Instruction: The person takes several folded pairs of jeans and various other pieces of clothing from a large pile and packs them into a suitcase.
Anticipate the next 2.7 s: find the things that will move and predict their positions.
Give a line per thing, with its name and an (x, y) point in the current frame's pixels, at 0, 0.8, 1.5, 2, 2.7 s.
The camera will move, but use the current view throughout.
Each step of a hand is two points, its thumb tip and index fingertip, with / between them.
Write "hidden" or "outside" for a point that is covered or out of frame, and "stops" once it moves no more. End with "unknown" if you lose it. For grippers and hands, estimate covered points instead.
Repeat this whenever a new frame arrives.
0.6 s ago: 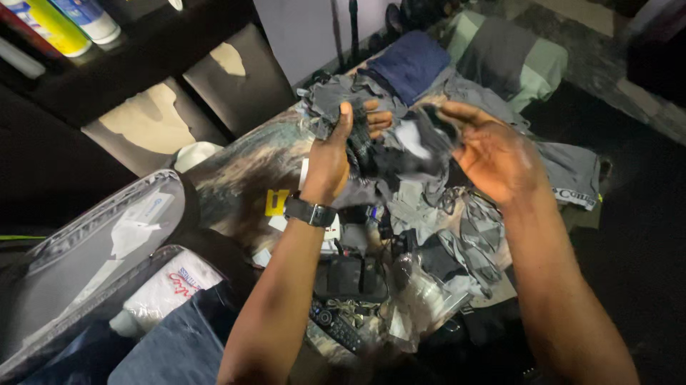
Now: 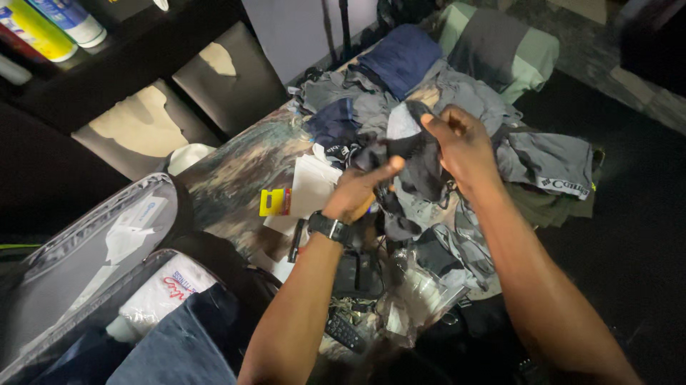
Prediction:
dark sock with light grey patch: (413, 160) (354, 209) (378, 206) (365, 237) hidden
large grey garment: (469, 102) (469, 102) (431, 132) (426, 139) (396, 158)
left hand: (395, 162)/(395, 152) (340, 154)/(351, 160) (362, 155)/(384, 167) (366, 172)/(353, 161) (348, 107)/(351, 102)
right hand: (425, 119)/(436, 134) (427, 177)/(435, 187) (480, 107)/(486, 106) (482, 72)/(492, 74) (447, 95)/(451, 91)

